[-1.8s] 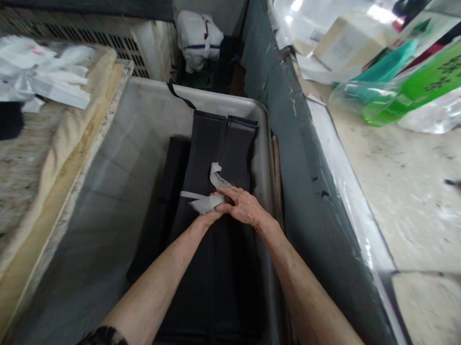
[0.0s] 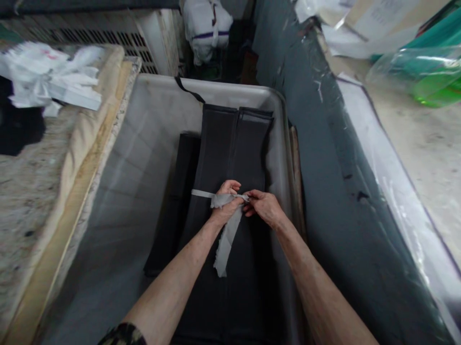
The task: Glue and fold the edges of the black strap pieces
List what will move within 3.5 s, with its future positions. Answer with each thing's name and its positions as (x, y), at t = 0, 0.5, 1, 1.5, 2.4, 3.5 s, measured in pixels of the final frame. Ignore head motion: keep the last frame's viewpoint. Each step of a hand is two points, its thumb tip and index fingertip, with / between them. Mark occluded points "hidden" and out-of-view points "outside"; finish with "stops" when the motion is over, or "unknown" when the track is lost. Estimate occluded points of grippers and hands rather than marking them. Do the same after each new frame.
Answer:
light grey cloth strip: (235, 203) (234, 198) (235, 203) (233, 207) (230, 213) (230, 213)
left hand: (244, 197)/(240, 185) (241, 189)/(243, 188) (231, 207)/(229, 204) (231, 210)/(230, 210) (219, 268)/(212, 237) (196, 303)/(186, 266)
right hand: (248, 200)/(240, 197) (247, 192)/(250, 189) (259, 190)/(257, 188) (261, 187)/(259, 184) (234, 216)/(241, 199) (237, 296)/(239, 282)

